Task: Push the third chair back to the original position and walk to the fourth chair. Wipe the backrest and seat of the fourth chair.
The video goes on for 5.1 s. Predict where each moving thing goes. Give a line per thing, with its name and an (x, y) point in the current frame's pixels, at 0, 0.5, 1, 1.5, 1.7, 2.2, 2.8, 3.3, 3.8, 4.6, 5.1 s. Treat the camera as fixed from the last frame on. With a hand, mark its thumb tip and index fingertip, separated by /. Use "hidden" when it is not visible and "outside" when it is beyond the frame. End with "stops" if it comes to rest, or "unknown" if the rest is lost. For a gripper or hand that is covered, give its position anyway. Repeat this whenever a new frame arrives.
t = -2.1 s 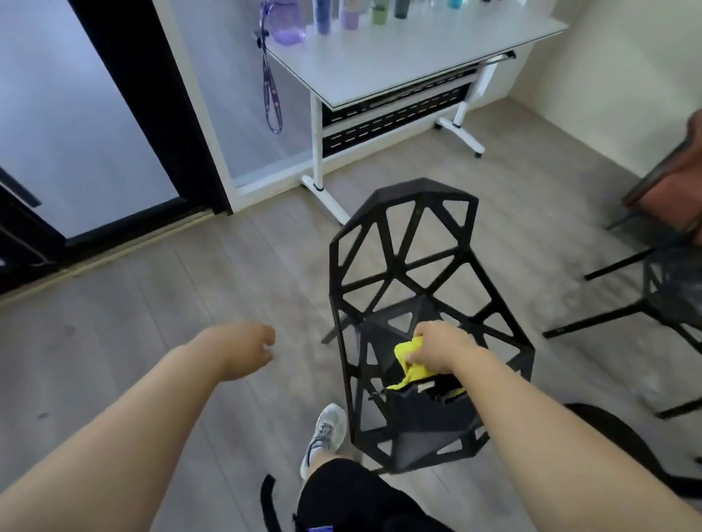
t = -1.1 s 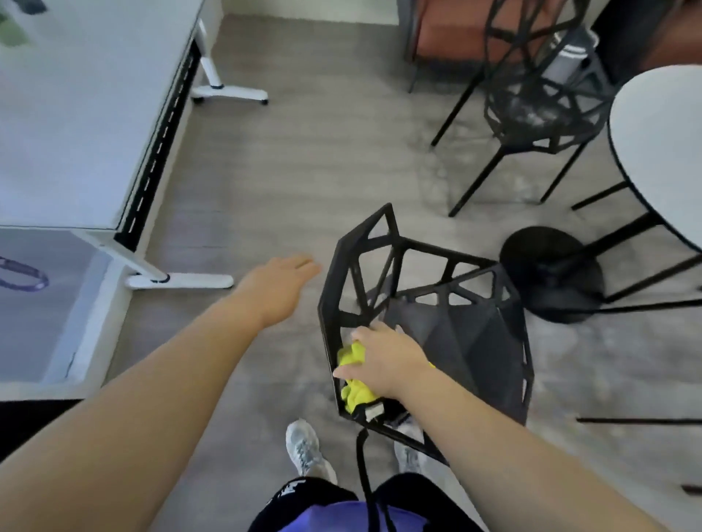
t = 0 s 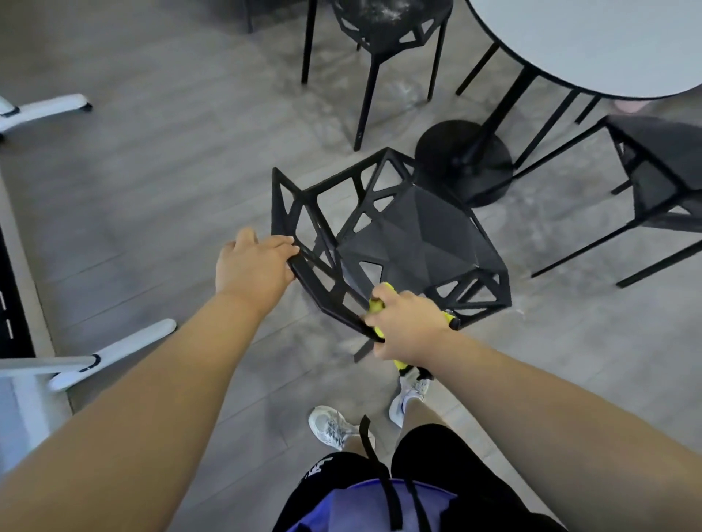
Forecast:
yellow and gray cleaning cloth: (386, 327) (437, 262) (333, 208) (343, 218) (368, 232) (436, 215) (372, 129) (328, 55) outside outside outside
black geometric lattice chair: (389, 247) (393, 204) (391, 219) (389, 216) (395, 214) (422, 205) (447, 272) stops
left hand: (299, 256)/(300, 233) (323, 194)/(321, 194) (304, 190)/(300, 198) (301, 179)/(299, 193) (308, 197)/(290, 182) (361, 165)/(354, 184) (231, 115)/(220, 119) (188, 11)/(180, 17) outside outside outside
right hand: (376, 341)/(371, 319) (418, 266)/(406, 232) (332, 202)/(326, 188) (339, 207)/(333, 196) (364, 220)/(359, 213) (432, 203)/(426, 198) (366, 113)/(366, 109) (322, 38)/(325, 32) outside outside outside

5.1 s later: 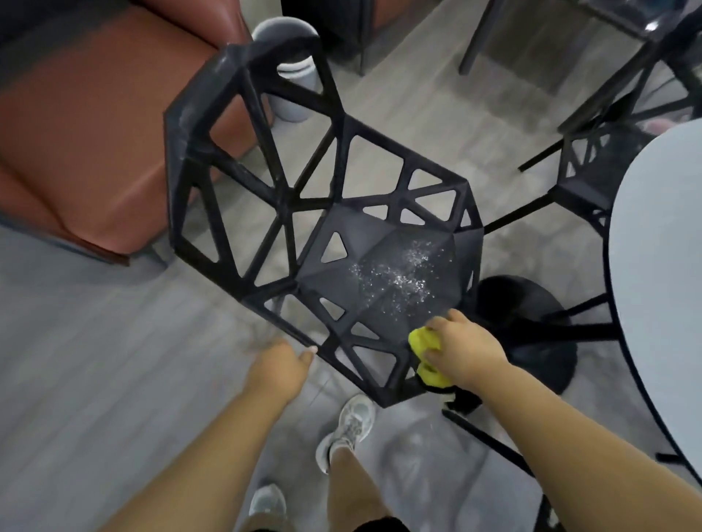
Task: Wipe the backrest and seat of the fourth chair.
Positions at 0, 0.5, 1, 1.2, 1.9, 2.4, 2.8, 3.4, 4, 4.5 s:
yellow and gray cleaning cloth: (429, 360) (380, 319) (322, 283) (296, 252) (280, 216) (266, 242) (262, 258) (262, 252) (212, 94) (143, 103)
black geometric lattice chair: (340, 236) (333, 243) (312, 230) (312, 228) (337, 207) (334, 191) (332, 191) (325, 193) (317, 162) (323, 161)
left hand: (311, 345)/(282, 344) (294, 310)/(279, 315) (214, 254)/(202, 250) (198, 232)/(189, 230) (198, 201)/(193, 211) (194, 209)/(193, 213) (191, 215)/(190, 222) (188, 213)/(191, 221) (166, 160)/(175, 165) (166, 167)/(172, 155)
right hand: (424, 344)/(425, 324) (375, 309)/(377, 292) (318, 270)/(322, 256) (291, 240)/(296, 225) (280, 215)/(280, 188) (257, 243)/(260, 211) (241, 247)/(241, 228) (248, 240)/(244, 213) (191, 80)/(193, 26) (133, 107)/(116, 60)

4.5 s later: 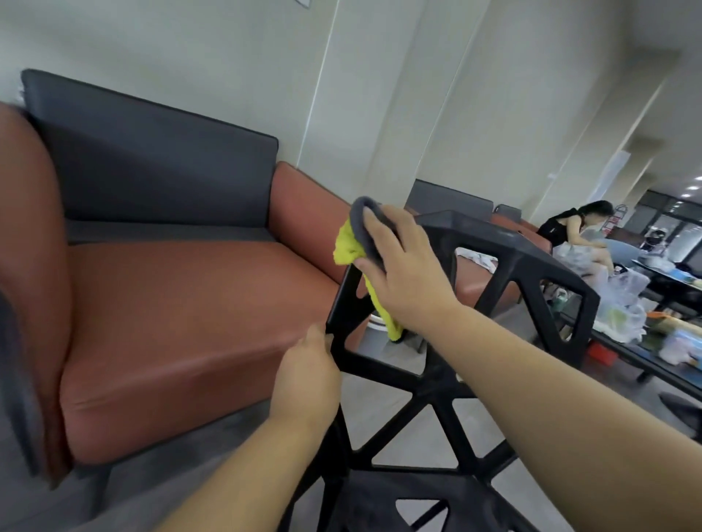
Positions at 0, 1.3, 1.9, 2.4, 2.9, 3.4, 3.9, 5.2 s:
yellow and gray cleaning cloth: (364, 258) (461, 246) (496, 256) (551, 291) (556, 293) (529, 325) (542, 356) (527, 425)
black geometric lattice chair: (439, 417) (456, 380) (458, 380) (459, 385) (463, 388) (460, 393) (453, 405) (452, 426)
left hand: (313, 341)/(325, 331) (416, 217)/(415, 205) (419, 216)/(414, 214) (414, 224)/(408, 215) (423, 243)/(421, 200) (423, 242)/(420, 201) (475, 345)/(469, 323) (447, 357)/(454, 334)
right hand: (358, 255)/(368, 214) (456, 212)/(471, 205) (504, 219)/(517, 214) (566, 267)/(587, 261) (555, 267)/(588, 249) (520, 331)/(545, 301) (540, 343)/(560, 315) (544, 475)/(552, 428)

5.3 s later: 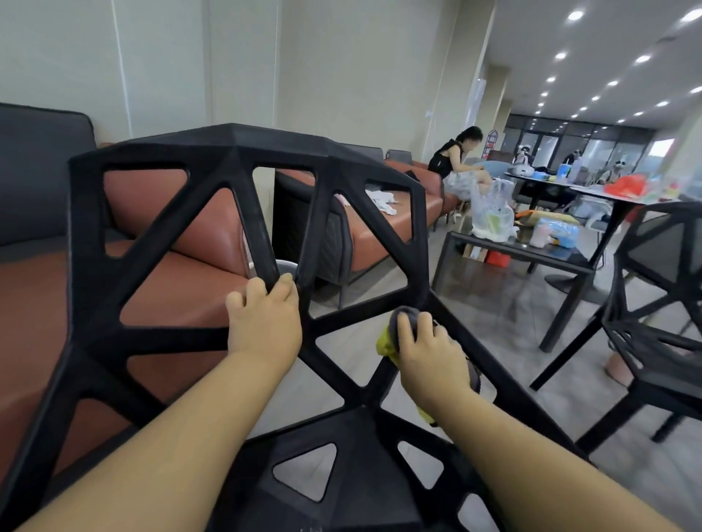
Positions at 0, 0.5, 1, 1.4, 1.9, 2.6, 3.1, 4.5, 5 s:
yellow and gray cleaning cloth: (397, 338) (403, 337) (387, 317) (334, 327) (296, 339) (295, 335) (250, 181) (192, 365) (264, 372)
black geometric lattice chair: (309, 367) (310, 368) (303, 375) (296, 387) (291, 389) (296, 384) (290, 374) (287, 392) (278, 395)
left hand: (287, 299)/(293, 263) (287, 304)/(291, 270) (272, 318)/(281, 290) (211, 329)/(218, 322) (206, 326)/(219, 326) (202, 329)/(217, 329) (201, 324)/(215, 327) (65, 364)/(67, 345) (48, 352)/(62, 359)
right hand: (421, 380)/(420, 334) (425, 380)/(422, 331) (385, 287)/(408, 264) (353, 350)/(345, 310) (299, 357)/(297, 313) (293, 343)/(288, 314) (243, 163)/(232, 117) (182, 347)/(202, 304) (259, 356)/(270, 324)

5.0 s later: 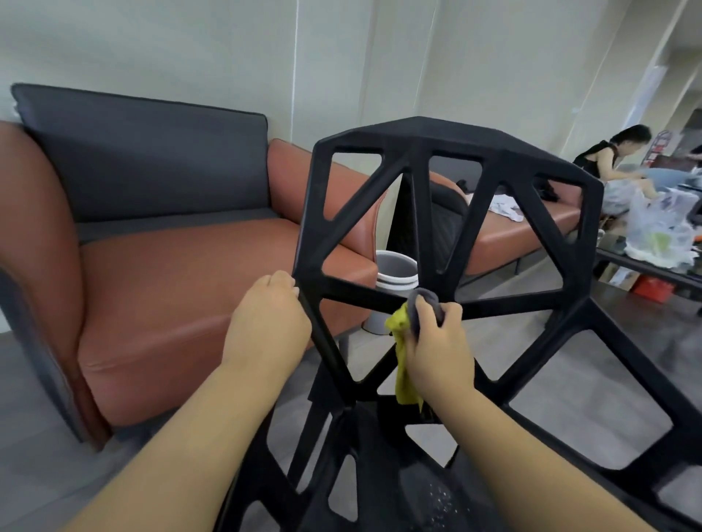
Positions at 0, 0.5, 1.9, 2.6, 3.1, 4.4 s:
yellow and gray cleaning cloth: (408, 340) (335, 256) (307, 269) (310, 325) (388, 350) (477, 404)
black geometric lattice chair: (439, 356) (435, 337) (418, 359) (427, 380) (449, 373) (442, 374)
left hand: (285, 281)/(288, 289) (284, 294)/(291, 287) (278, 301)/(284, 316) (279, 309)/(285, 320) (313, 329)/(317, 313) (382, 326)/(382, 297)
right hand: (406, 325)/(417, 300) (343, 257)/(328, 218) (311, 286)/(298, 252) (312, 300)/(309, 265) (390, 336)/(394, 301) (482, 418)/(467, 375)

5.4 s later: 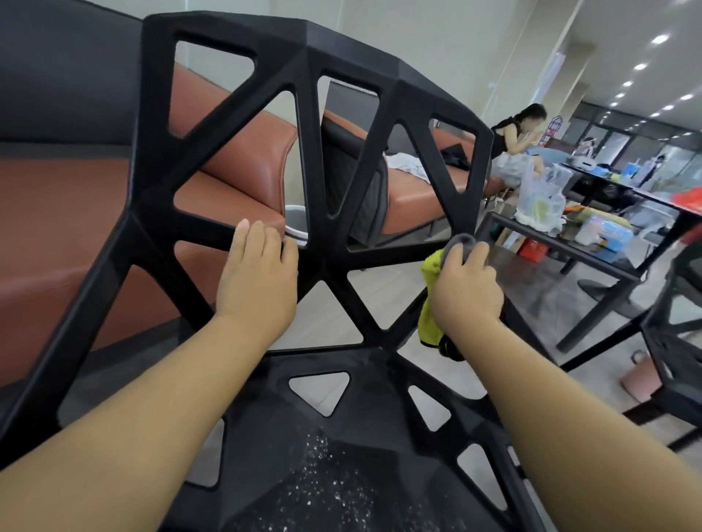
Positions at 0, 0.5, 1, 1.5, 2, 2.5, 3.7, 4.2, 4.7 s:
yellow and gray cleaning cloth: (437, 296) (379, 351) (343, 375) (314, 340) (317, 301) (262, 265) (183, 390) (189, 468) (275, 390)
black geometric lattice chair: (329, 324) (326, 340) (326, 359) (340, 333) (384, 311) (373, 307) (367, 358) (367, 368) (364, 385)
left hand: (278, 286)/(270, 248) (284, 304)/(277, 242) (132, 349)/(145, 316) (133, 275)/(135, 266) (229, 255)/(232, 230) (207, 278)/(224, 266) (121, 406)/(159, 400) (146, 378)/(120, 437) (162, 383)/(113, 447)
right hand: (450, 276)/(466, 242) (391, 354)/(395, 325) (334, 353)/(332, 322) (303, 325)/(312, 275) (312, 281)/(319, 241) (267, 238)/(269, 205) (172, 394)/(184, 347) (185, 453)/(195, 426) (269, 346)/(286, 326)

